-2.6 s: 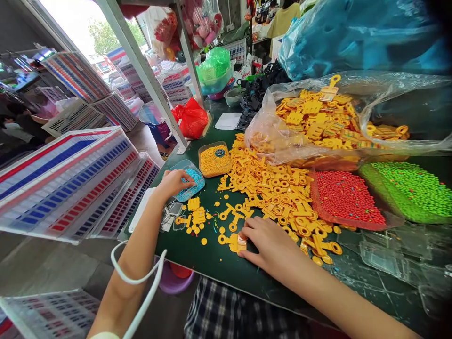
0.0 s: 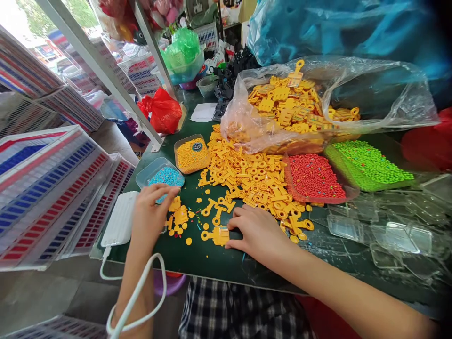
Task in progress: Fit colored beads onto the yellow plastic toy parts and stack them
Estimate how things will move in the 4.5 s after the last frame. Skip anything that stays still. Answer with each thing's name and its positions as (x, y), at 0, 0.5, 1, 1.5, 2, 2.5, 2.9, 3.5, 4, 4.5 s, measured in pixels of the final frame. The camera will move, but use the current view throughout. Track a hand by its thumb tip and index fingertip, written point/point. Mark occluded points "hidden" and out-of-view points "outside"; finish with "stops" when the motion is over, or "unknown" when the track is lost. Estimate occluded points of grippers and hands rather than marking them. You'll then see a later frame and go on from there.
yellow plastic abacus toy frame: (218, 235) (218, 236) (218, 235) (218, 234) (222, 236) (222, 236) (220, 236) (218, 236) (219, 233) (229, 230)
left hand: (177, 190)/(180, 192) (188, 154)/(189, 158) (202, 153)/(198, 154) (216, 212)/(219, 215) (223, 232)/(227, 230) (224, 234)/(228, 227) (215, 229)/(218, 227) (211, 202)/(210, 206) (271, 162)/(261, 166) (312, 185)/(304, 180)
right hand: (227, 247)/(231, 235) (227, 246)/(230, 234) (227, 247)/(230, 234) (225, 246)/(230, 233) (227, 241)/(229, 236) (228, 241)/(230, 235) (228, 243)/(233, 238) (226, 240)/(233, 236) (197, 288)/(221, 271) (199, 294)/(218, 278)

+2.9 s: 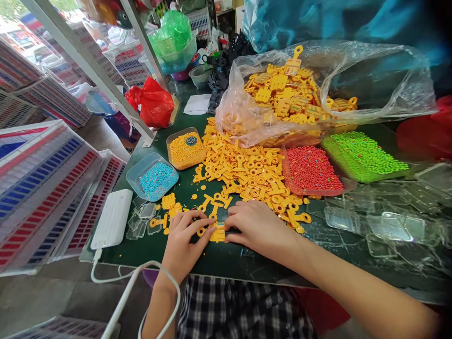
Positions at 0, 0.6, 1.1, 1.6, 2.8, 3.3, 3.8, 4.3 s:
yellow plastic abacus toy frame: (218, 233) (215, 233) (216, 230) (226, 226) (217, 232) (217, 233) hidden hidden
left hand: (212, 226)/(215, 223) (207, 199)/(206, 202) (269, 155)/(258, 160) (309, 178)/(301, 173) (218, 233)/(224, 233) (211, 228)/(215, 227) (273, 202)/(268, 202) (260, 198)/(262, 191)
right hand: (226, 240)/(230, 234) (223, 237)/(231, 232) (194, 288)/(219, 269) (196, 296)/(215, 277) (241, 241)/(244, 252) (241, 240)/(246, 251) (334, 178)/(326, 183) (362, 152)/(363, 145)

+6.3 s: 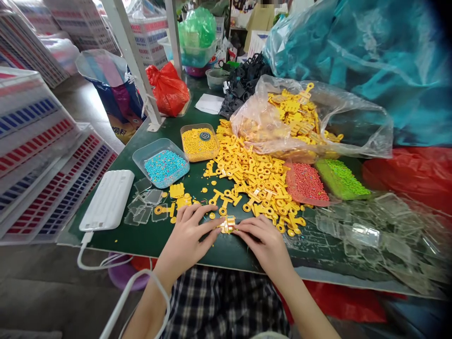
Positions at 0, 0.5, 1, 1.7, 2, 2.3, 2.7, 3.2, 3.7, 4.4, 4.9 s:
clear plastic cover: hidden hidden hidden hidden (266, 231) (232, 224) (227, 224) (228, 223) (227, 224) (228, 225) (241, 226)
left hand: (218, 227)/(227, 220) (221, 232)/(227, 230) (221, 230)/(226, 229) (219, 231)/(224, 230) (232, 237)/(234, 213) (235, 238)/(236, 215) (231, 234)/(231, 217) (230, 237)/(227, 213) (227, 234)/(227, 217) (228, 235)/(228, 216) (231, 236)/(234, 236)
right hand: (235, 230)/(231, 230) (236, 231)/(229, 230) (358, 165)/(353, 163) (321, 214)/(316, 213) (271, 231)/(265, 227) (234, 225)/(229, 227) (237, 229)/(232, 216) (237, 229)/(232, 214) (235, 232)/(231, 215) (235, 232)/(232, 217) (242, 237)/(249, 226)

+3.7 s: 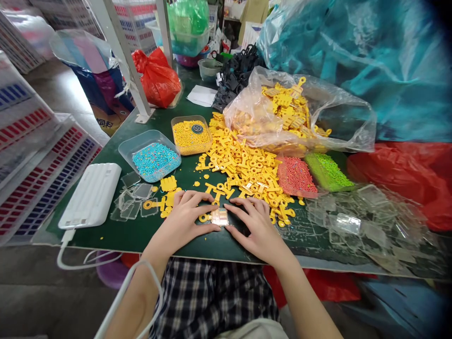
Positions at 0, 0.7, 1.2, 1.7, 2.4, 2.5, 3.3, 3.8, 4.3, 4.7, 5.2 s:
yellow plastic abacus toy frame: (218, 218) (218, 218) (219, 219) (219, 219) (217, 221) (217, 220) (218, 219) (217, 219) (229, 237) (331, 77) hidden
clear plastic cover: (220, 218) (220, 218) (233, 218) (223, 240) (221, 221) (221, 219) (220, 218) (219, 219) (231, 235) (334, 77) hidden
left hand: (219, 227)/(219, 211) (220, 228)/(220, 210) (222, 228)/(226, 228) (216, 250)/(216, 255) (170, 245)/(172, 247) (156, 256)/(158, 258) (216, 224)/(214, 212) (219, 227)/(212, 215) (223, 232)/(222, 224) (198, 211)/(200, 208) (200, 215)/(202, 215)
right hand: (227, 224)/(223, 208) (227, 225)/(224, 210) (234, 229)/(241, 218) (222, 249)/(233, 242) (226, 230)/(225, 215) (226, 226)/(224, 212) (228, 224)/(223, 211) (225, 225)/(221, 213) (226, 230)/(228, 227) (321, 87)/(317, 79) (264, 164)/(265, 162)

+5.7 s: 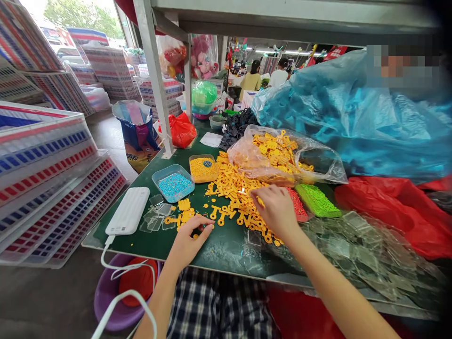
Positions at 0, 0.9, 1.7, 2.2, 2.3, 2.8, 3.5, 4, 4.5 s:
yellow plastic abacus toy frame: hidden hidden hidden (249, 185) (245, 198) (224, 235) (222, 235) (221, 238) (218, 236)
yellow plastic part with ring: hidden (210, 231) (211, 230) (209, 230) (208, 226) (203, 224) hidden hidden hidden
left hand: (213, 225)/(214, 224) (220, 234)/(220, 235) (221, 234)/(220, 237) (219, 231)/(219, 234) (218, 228)/(218, 232) (212, 222)/(214, 218) (218, 229)/(220, 227) (220, 234)/(222, 232) (209, 221)/(213, 221)
right hand: (251, 196)/(249, 197) (229, 198)/(230, 189) (246, 183)/(243, 181) (244, 186)/(243, 183) (239, 202)/(236, 197) (224, 252)/(217, 241) (226, 242)/(223, 231) (225, 242)/(221, 235) (224, 244)/(221, 236)

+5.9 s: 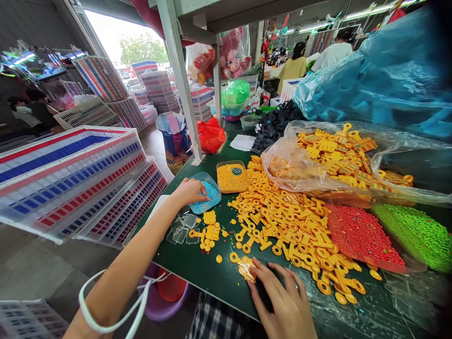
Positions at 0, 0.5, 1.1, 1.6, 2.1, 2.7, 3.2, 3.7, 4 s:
left hand: (209, 199)/(205, 197) (225, 203)/(225, 205) (256, 254)/(255, 257) (255, 258)/(253, 263) (254, 259)/(257, 263) (254, 262)/(261, 263) (249, 245)/(253, 250) (203, 188)/(203, 190) (210, 191)/(209, 191)
right hand: (253, 283)/(248, 269) (255, 280)/(253, 264) (257, 279)/(257, 262) (258, 278)/(257, 265) (259, 278)/(258, 264) (258, 278)/(256, 267) (258, 278)/(256, 266) (260, 280)/(255, 267) (262, 280)/(255, 269)

